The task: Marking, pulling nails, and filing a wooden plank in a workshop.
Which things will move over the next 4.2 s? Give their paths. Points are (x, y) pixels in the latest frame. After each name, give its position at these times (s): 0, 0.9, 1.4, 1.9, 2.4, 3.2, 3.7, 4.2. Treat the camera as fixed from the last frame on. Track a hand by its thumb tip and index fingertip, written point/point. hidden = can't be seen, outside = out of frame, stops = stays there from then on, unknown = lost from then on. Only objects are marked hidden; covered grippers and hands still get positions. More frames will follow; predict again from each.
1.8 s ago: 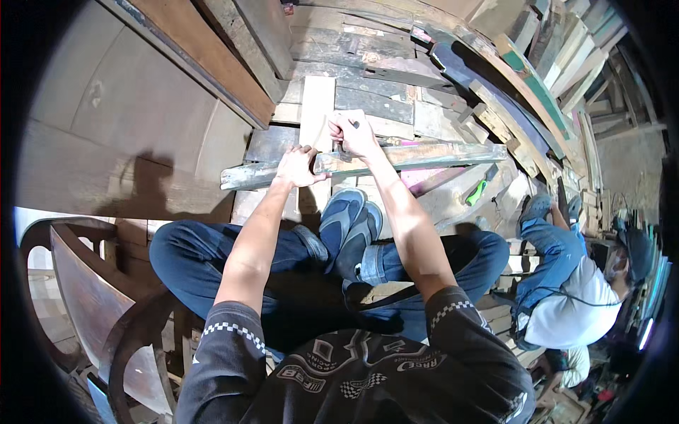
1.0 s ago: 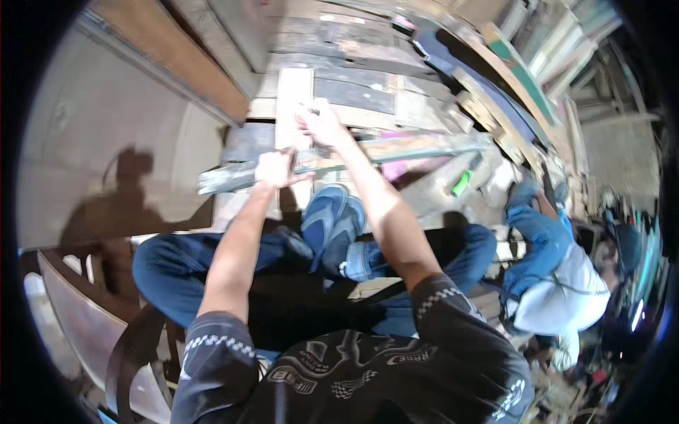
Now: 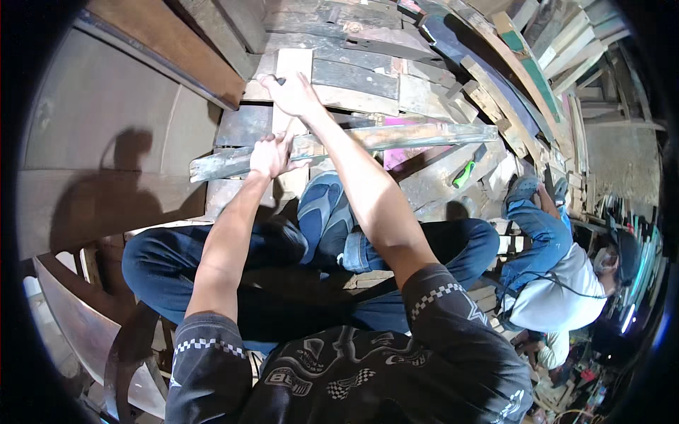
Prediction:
long weathered wooden plank with green edge: (345, 142) (340, 145) (337, 147) (347, 142) (367, 132) (381, 126) stops
black pincers with orange-banded handles: (294, 104) (290, 106) (304, 109) (351, 88) (524, 175) (481, 256) (482, 253) (486, 252)
left hand: (305, 164)/(286, 140) (308, 164)/(288, 139) (309, 163)/(292, 139) (309, 163)/(291, 134) (302, 157)/(281, 136) (290, 149)/(273, 125) (291, 149)/(271, 129) (288, 151)/(270, 130)
right hand: (260, 78)/(271, 90) (249, 75)/(267, 95) (264, 68)/(270, 80) (354, 18)/(361, 43) (587, 171)/(566, 177) (516, 260)/(502, 260) (497, 257)/(499, 250) (497, 265)/(504, 250)

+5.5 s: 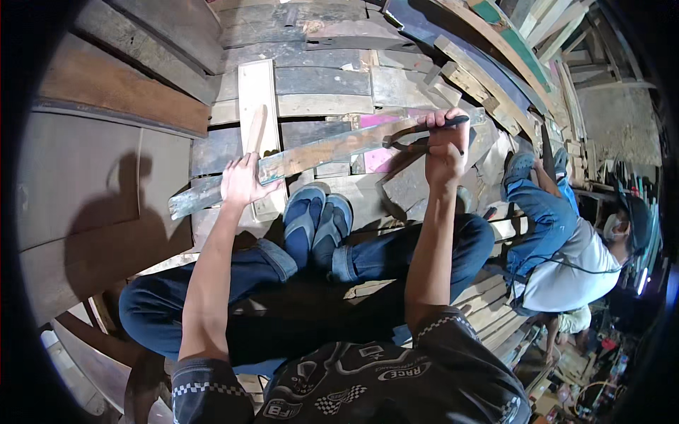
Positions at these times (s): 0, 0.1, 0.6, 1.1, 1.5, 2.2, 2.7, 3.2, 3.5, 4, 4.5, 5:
black pincers with orange-banded handles: (419, 134) (432, 135) (404, 132) (396, 128) (395, 125) (389, 115) (385, 108) (387, 110) (385, 111) (386, 109) (381, 101) (368, 102)
left hand: (281, 181)/(256, 159) (279, 181)/(256, 159) (278, 180)/(255, 160) (278, 182)/(255, 161) (277, 180)/(255, 159) (279, 181)/(256, 158) (277, 180)/(253, 160) (320, 166)/(304, 132) (328, 165)/(307, 138) (330, 165)/(308, 138) (321, 169)/(307, 139) (325, 171)/(306, 142)
right hand: (441, 147)/(449, 113) (440, 148)/(451, 116) (413, 155)/(425, 114) (396, 143)/(401, 112) (392, 130)/(392, 117) (392, 76)/(390, 81) (387, 72)/(387, 76) (386, 76)/(389, 80) (385, 76)/(380, 80) (386, 72)/(382, 77) (370, 60)/(370, 67) (355, 53)/(353, 62)

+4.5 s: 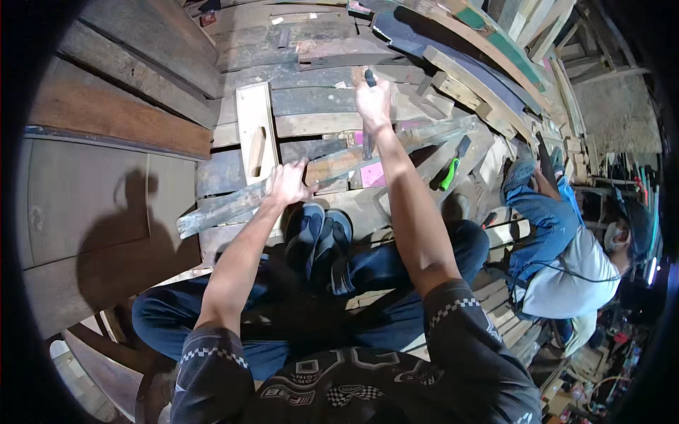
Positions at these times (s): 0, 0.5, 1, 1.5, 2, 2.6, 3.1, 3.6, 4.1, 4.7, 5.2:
long weathered wooden plank with green edge: (331, 166) (328, 167) (335, 172) (335, 161) (356, 151) (370, 146) (369, 143) (355, 148) (340, 155) (337, 159) (347, 158)
black pincers with orange-banded handles: (369, 119) (358, 120) (362, 126) (425, 106) (531, 193) (484, 256) (472, 253) (495, 249) (529, 180) (459, 135) (466, 140)
left hand: (318, 186)/(303, 158) (321, 187)/(302, 160) (320, 195)/(309, 168) (320, 184)/(302, 156) (317, 181)/(298, 151) (315, 178)/(297, 152) (312, 178)/(295, 148) (316, 180)/(296, 151) (316, 180)/(299, 155) (314, 184)/(297, 154) (333, 178)/(325, 149)
right hand: (356, 80)/(357, 86) (342, 73)/(341, 81) (343, 84)/(342, 93) (447, 53)/(454, 66) (588, 187)/(580, 198) (503, 241)/(500, 248) (477, 255)/(485, 241) (502, 261)/(515, 244) (556, 200)/(570, 173) (468, 138)/(479, 118) (475, 137)/(488, 121)

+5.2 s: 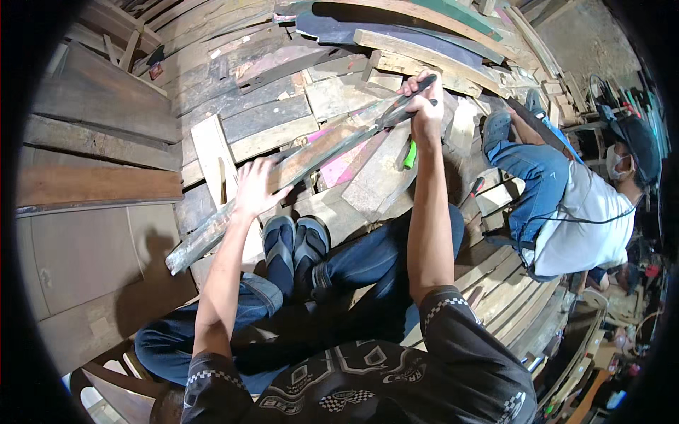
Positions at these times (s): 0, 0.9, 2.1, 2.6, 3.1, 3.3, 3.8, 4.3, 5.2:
long weathered wooden plank with green edge: (297, 164) (310, 155) (310, 149) (310, 149) (311, 150) (316, 148) stops
black pincers with orange-banded handles: (401, 108) (413, 109) (432, 109) (429, 112) (434, 114) (434, 114) (435, 115) (439, 118) (443, 121)
left hand: (289, 187)/(274, 162) (309, 169)/(307, 151) (349, 144)/(342, 117) (349, 137)/(344, 122) (360, 138)/(355, 113) (367, 134)/(367, 118) (362, 134)/(362, 121) (371, 122)/(361, 120) (361, 116)/(357, 114)
right hand: (410, 102)/(420, 80) (420, 101)/(430, 82) (439, 98)/(447, 84) (439, 100)/(447, 85) (442, 100)/(451, 87) (441, 100)/(449, 87) (445, 99)/(454, 88) (448, 102)/(456, 90) (452, 104)/(459, 92)

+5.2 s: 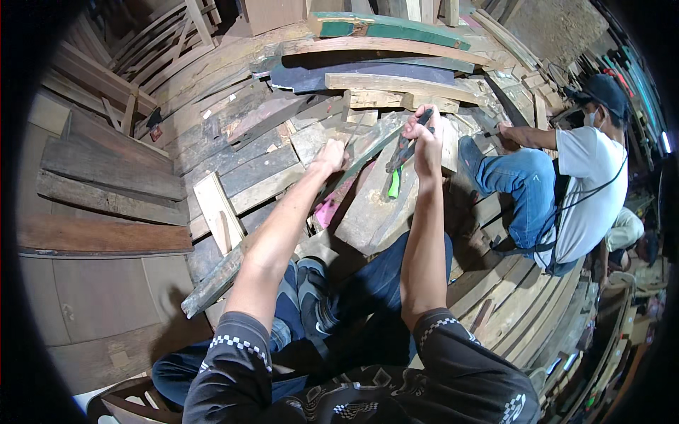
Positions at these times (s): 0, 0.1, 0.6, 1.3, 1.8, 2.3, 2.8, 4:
thin metal file with wooden handle: (342, 151) (339, 150) (338, 147) (314, 152) (329, 161) (338, 165) (343, 165) (293, 158)
left hand: (341, 156)/(338, 154) (340, 156)/(339, 153) (340, 151)/(335, 152) (325, 161)/(314, 160) (335, 177)/(325, 160) (330, 175)/(335, 163) (329, 172)/(339, 162) (309, 161)/(290, 148)

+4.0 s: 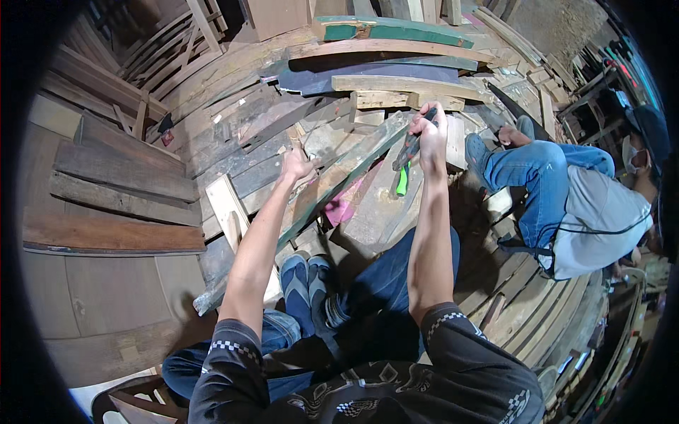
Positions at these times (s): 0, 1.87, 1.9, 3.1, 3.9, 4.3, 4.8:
long weathered wooden plank with green edge: (318, 191) (310, 196) (310, 197) (306, 195) (305, 205) stops
thin metal file with wooden handle: (302, 159) (309, 182) (310, 182) (306, 163) (301, 171) (316, 175) (319, 176)
left hand: (318, 161)/(300, 149) (319, 197)/(311, 179) (320, 197)/(312, 178) (329, 171)/(310, 165) (306, 178)/(303, 166) (314, 189)/(321, 175) (320, 189)/(325, 178)

